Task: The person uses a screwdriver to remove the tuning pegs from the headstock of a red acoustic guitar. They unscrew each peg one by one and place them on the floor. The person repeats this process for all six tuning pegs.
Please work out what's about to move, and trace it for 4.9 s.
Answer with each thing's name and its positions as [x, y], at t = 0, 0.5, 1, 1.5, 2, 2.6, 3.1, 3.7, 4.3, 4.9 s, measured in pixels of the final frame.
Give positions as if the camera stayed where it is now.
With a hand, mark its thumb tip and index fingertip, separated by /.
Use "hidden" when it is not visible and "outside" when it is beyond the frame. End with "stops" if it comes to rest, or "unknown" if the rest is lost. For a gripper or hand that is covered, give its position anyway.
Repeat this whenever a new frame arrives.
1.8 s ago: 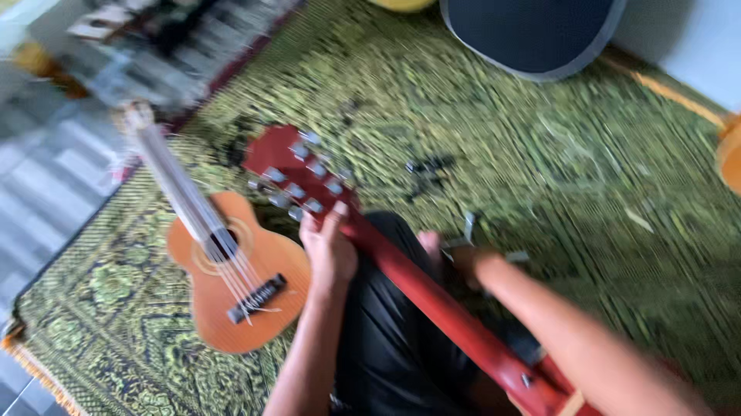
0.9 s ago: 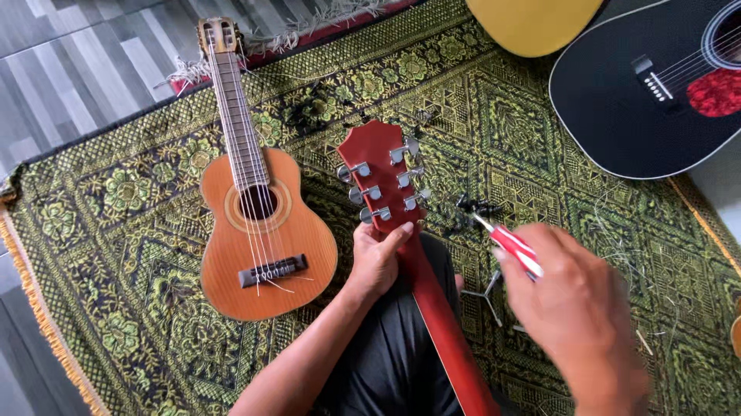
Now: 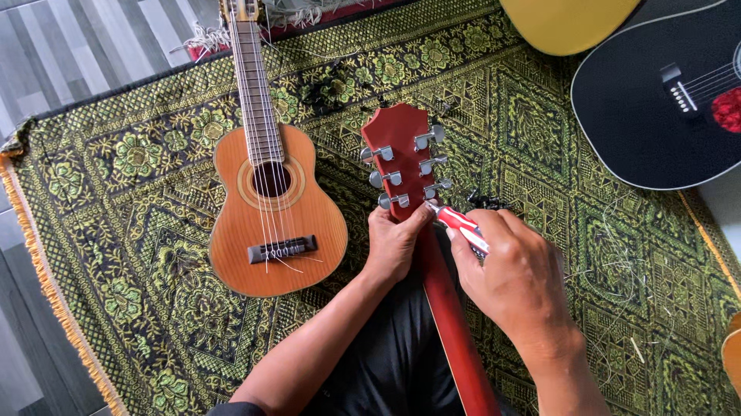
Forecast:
red acoustic guitar: [443, 300] [444, 299] [440, 303] [436, 306] [436, 309] [435, 308] [437, 308] [454, 344] [479, 383] [466, 359]
red and white screwdriver: [464, 228] [459, 224] [438, 209] [425, 207] [428, 206] [431, 205] [424, 209] [435, 201] hidden hidden
left hand: [432, 203]/[427, 198] [431, 202]/[427, 200] [431, 205]/[427, 198] [430, 204]/[425, 197] [428, 204]/[422, 206] [428, 204]/[423, 203] [426, 205]/[422, 199] [421, 205]/[410, 208] [425, 215]/[413, 212] [416, 207]/[406, 211]
right hand: [458, 235]/[466, 223] [455, 228]/[464, 230] [444, 217]/[463, 228] [452, 203]/[444, 212] [452, 203]/[439, 216] [456, 208]/[436, 221] [450, 213]/[437, 215] [454, 208]/[435, 216] [426, 209]/[425, 215] [451, 198]/[451, 206]

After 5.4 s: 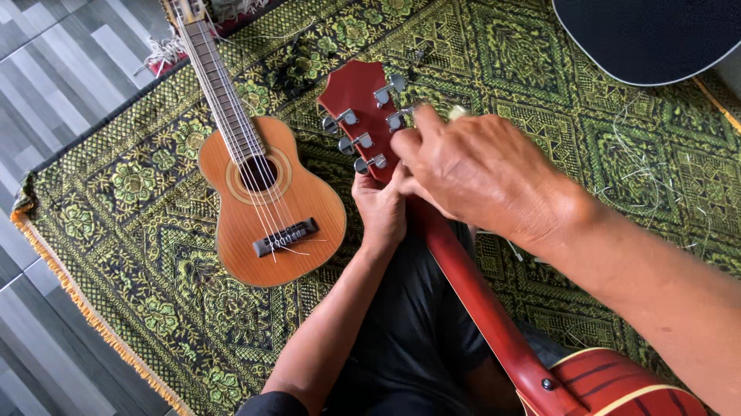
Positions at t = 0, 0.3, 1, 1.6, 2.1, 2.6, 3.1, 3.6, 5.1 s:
red acoustic guitar: [477, 298] [479, 299] [482, 298] [482, 298] [483, 297] [482, 298] [482, 298] [482, 298] [495, 312]
left hand: [405, 160]/[395, 157] [399, 182]/[374, 192] [404, 162]/[407, 161] [401, 157]/[405, 167] [403, 153]/[407, 160] [401, 154]/[405, 161] [404, 159]/[404, 161] [393, 168]/[405, 161] [401, 158]/[402, 166]
right hand: [404, 184]/[422, 152] [437, 155]/[421, 179] [414, 185]/[446, 152] [443, 151]/[432, 163] [445, 157]/[429, 167] [439, 157]/[427, 169] [405, 203]/[431, 165] [406, 172]/[438, 171] [443, 166]/[426, 166]

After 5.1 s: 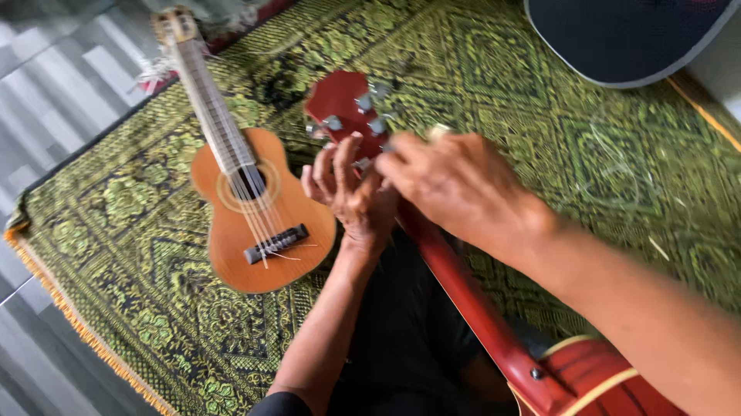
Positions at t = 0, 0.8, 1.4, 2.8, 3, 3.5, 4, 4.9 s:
red acoustic guitar: [472, 300] [513, 319] [508, 320] [522, 335] stops
left hand: [377, 159]/[379, 166] [380, 172]/[361, 142] [388, 152]/[383, 149] [497, 245]/[491, 240] [488, 249]/[485, 246] [485, 249]/[482, 245] [484, 247]/[483, 244] [485, 253]/[485, 249]
right hand: [414, 163]/[398, 163] [392, 157]/[403, 157] [417, 162]/[423, 186] [645, 287]/[658, 273] [643, 290]/[655, 276] [638, 288]/[653, 274] [636, 288]/[650, 273] [631, 291]/[643, 276]

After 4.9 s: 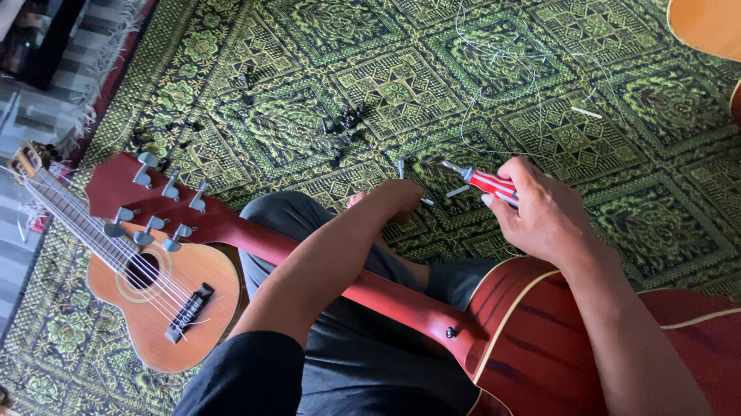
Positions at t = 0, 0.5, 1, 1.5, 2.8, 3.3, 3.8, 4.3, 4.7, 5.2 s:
red acoustic guitar: [402, 303] [402, 303] [402, 303] [402, 303] [344, 283] [343, 282] [345, 283] [344, 281] [343, 283] [335, 286]
red and white screwdriver: [491, 184] [489, 184] [487, 185] [491, 179] [180, 236] [172, 239] [176, 241] [176, 241] [175, 241] [157, 249]
left hand: [407, 214]/[405, 210] [387, 195]/[380, 198] [408, 222]/[407, 220] [405, 184]/[400, 184] [195, 235]/[164, 232] [197, 230]/[184, 218] [200, 232]/[189, 221] [203, 226]/[190, 217] [202, 227]/[186, 217] [195, 226]/[183, 217]
right hand: [494, 200]/[503, 177] [494, 201]/[499, 178] [495, 200]/[498, 178] [497, 196]/[501, 173] [177, 247]/[185, 226] [173, 253]/[178, 229] [177, 253]/[185, 231] [176, 255]/[185, 230] [173, 256]/[193, 234] [144, 242]/[164, 246]

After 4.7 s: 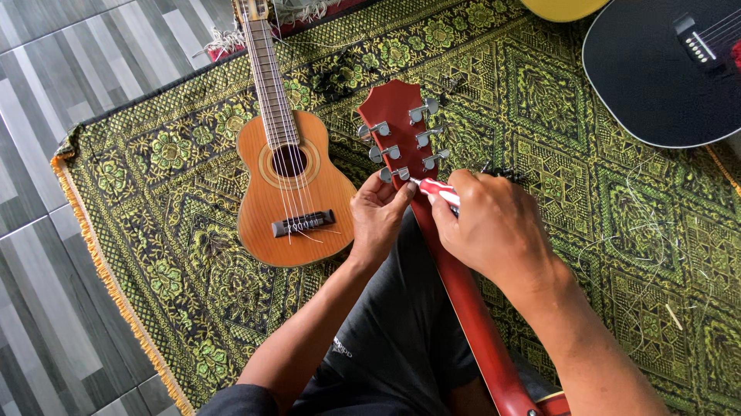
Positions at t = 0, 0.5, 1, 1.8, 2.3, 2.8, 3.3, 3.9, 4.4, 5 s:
red and white screwdriver: [441, 191] [430, 187] [417, 183] [409, 188] [409, 188] [413, 184] hidden hidden [416, 184] hidden
right hand: [435, 201]/[452, 196] [428, 176]/[426, 187] [437, 185]/[446, 191] [413, 189]/[418, 187] [422, 186]/[418, 178] [412, 189]/[428, 180] [422, 190]/[420, 198] [419, 177]/[419, 184] [412, 187]/[439, 180] [433, 171]/[433, 188]

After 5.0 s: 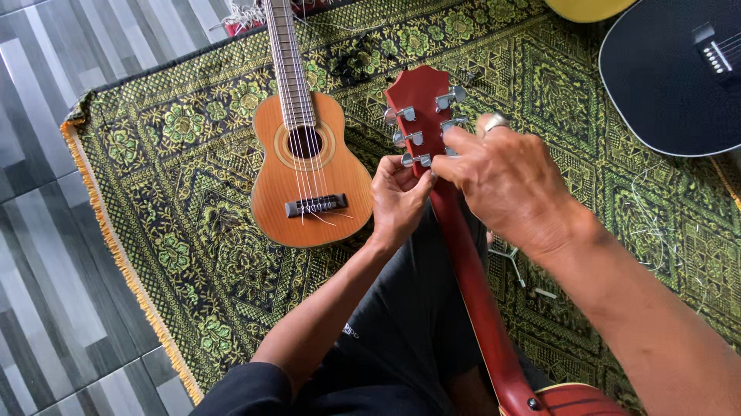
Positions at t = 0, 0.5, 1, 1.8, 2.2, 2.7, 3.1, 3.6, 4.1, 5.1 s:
left hand: [436, 171]/[418, 159] [434, 178]/[423, 183] [435, 180]/[428, 176] [431, 179]/[429, 170] [430, 178]/[428, 170] [430, 180]/[430, 174] [430, 181]/[428, 173] [431, 180]/[429, 170] [432, 179]/[429, 171] [432, 181]/[414, 161]
right hand: [463, 157]/[461, 174] [445, 176]/[453, 173] [435, 198]/[452, 162] [444, 170]/[462, 169] [449, 187]/[450, 174] [435, 173]/[434, 174] [441, 173]/[445, 177] [446, 172]/[456, 172] [443, 171]/[460, 170] [452, 173]/[467, 168]

